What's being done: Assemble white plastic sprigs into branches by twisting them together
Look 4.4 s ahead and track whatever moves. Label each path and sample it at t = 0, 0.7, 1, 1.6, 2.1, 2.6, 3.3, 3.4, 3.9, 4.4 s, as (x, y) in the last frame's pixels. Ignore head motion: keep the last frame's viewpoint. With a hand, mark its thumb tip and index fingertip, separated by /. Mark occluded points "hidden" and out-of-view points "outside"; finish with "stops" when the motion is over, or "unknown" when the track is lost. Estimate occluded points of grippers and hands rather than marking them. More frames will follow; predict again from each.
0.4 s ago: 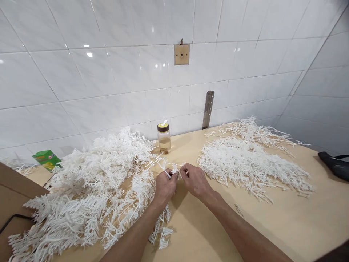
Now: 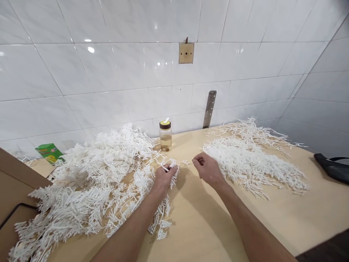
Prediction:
right hand: (195, 159)/(195, 161) (180, 169)/(182, 175) (181, 170)/(182, 173) (206, 157)/(205, 158) (178, 169)/(181, 175) (184, 170)/(183, 173) (183, 172)/(183, 176) (182, 171)/(181, 175) (213, 153)/(215, 155) (179, 169)/(179, 173)

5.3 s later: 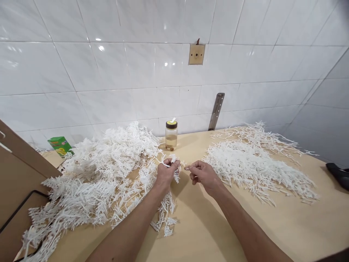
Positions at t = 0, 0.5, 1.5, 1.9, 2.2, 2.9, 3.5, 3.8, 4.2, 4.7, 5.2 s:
white plastic branch with sprigs: (174, 161) (177, 164) (181, 166) (184, 167) (182, 169) (184, 165) (181, 163) (181, 162) (181, 162) (182, 160) (185, 161)
left hand: (181, 161)/(177, 165) (185, 163)/(179, 165) (190, 169)/(180, 165) (193, 172)/(186, 173) (195, 177)/(189, 175) (180, 171)/(183, 165) (186, 162)/(184, 168) (185, 162)/(182, 168) (185, 163)/(180, 169) (187, 161)/(183, 167) (189, 164)/(185, 168)
right hand: (188, 169)/(192, 171) (180, 170)/(185, 176) (225, 163)/(225, 161) (206, 156)/(208, 159) (190, 169)/(190, 172) (193, 162)/(192, 164) (188, 165)/(186, 168) (189, 164)/(187, 168) (190, 165)/(189, 168) (185, 165)/(185, 166) (192, 164)/(189, 164)

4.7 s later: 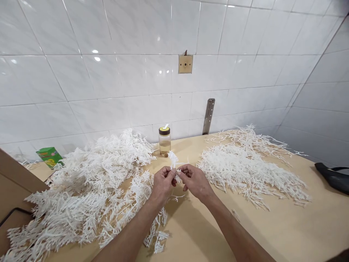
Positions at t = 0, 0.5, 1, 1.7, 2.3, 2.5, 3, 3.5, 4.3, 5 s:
white plastic branch with sprigs: (174, 167) (178, 168) (175, 171) (178, 173) (178, 176) (178, 177) (176, 174) stops
left hand: (179, 168)/(176, 175) (181, 171)/(179, 175) (179, 171)/(173, 177) (183, 173)/(177, 179) (186, 176)/(177, 181) (186, 176)/(175, 181) (181, 176)/(176, 180) (181, 176)/(178, 180) (178, 175)/(172, 178) (182, 175)/(175, 180)
right hand: (178, 172)/(178, 173) (185, 171)/(182, 171) (183, 171)/(181, 175) (185, 171)/(184, 176) (184, 172)/(183, 175) (185, 174)/(183, 176) (181, 171)/(180, 179) (181, 174)/(182, 177) (179, 175)/(180, 175) (183, 173)/(181, 177)

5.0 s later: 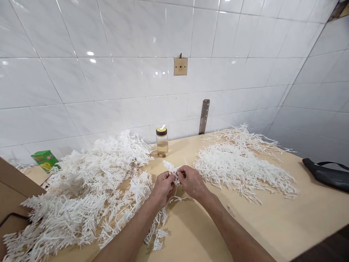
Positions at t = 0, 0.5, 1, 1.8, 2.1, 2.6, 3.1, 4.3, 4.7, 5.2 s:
left hand: (179, 175)/(172, 179) (180, 173)/(173, 178) (178, 171)/(173, 179) (183, 175)/(176, 182) (178, 174)/(173, 175) (175, 169)/(171, 175) (176, 170)/(172, 177) (177, 172)/(170, 178) (172, 168)/(168, 176) (175, 170)/(171, 178)
right hand: (180, 173)/(178, 176) (194, 163)/(195, 165) (180, 170)/(180, 176) (191, 168)/(190, 171) (220, 163)/(217, 160) (215, 161)/(211, 161) (184, 167)/(184, 167) (177, 173)/(176, 179) (186, 167)/(186, 170) (182, 171)/(181, 175)

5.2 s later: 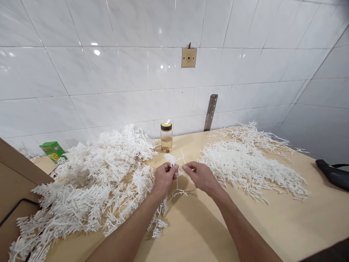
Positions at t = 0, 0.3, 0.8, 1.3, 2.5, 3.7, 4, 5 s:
right hand: (187, 166)/(185, 170) (182, 172)/(183, 180) (180, 173)/(179, 179) (182, 171)/(180, 174) (213, 159)/(214, 160) (196, 163)/(196, 167) (219, 156)/(221, 155) (213, 157)/(215, 157)

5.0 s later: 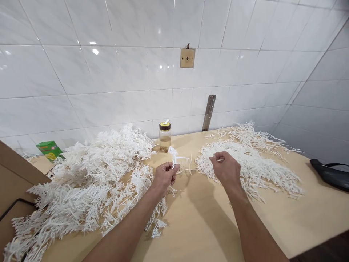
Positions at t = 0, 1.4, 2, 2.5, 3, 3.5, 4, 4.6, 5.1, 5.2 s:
white plastic branch with sprigs: (176, 161) (181, 164) (175, 164) (175, 164) (179, 167) (179, 169) (183, 173) (179, 173) stops
left hand: (182, 165)/(176, 172) (180, 167)/(177, 156) (177, 164)/(177, 164) (172, 164)/(174, 166) (176, 168)/(179, 169) (180, 169)/(179, 175) (185, 171)/(185, 176) (180, 170)/(178, 175) (180, 167)/(179, 172) (178, 168)/(178, 171)
right hand: (211, 157)/(213, 156) (186, 162)/(183, 161) (188, 162)/(191, 163) (209, 135)/(212, 139) (182, 164)/(185, 170) (191, 164)/(189, 170) (214, 158)/(215, 159) (186, 166)/(184, 171) (209, 154)/(209, 154) (197, 157)/(197, 161)

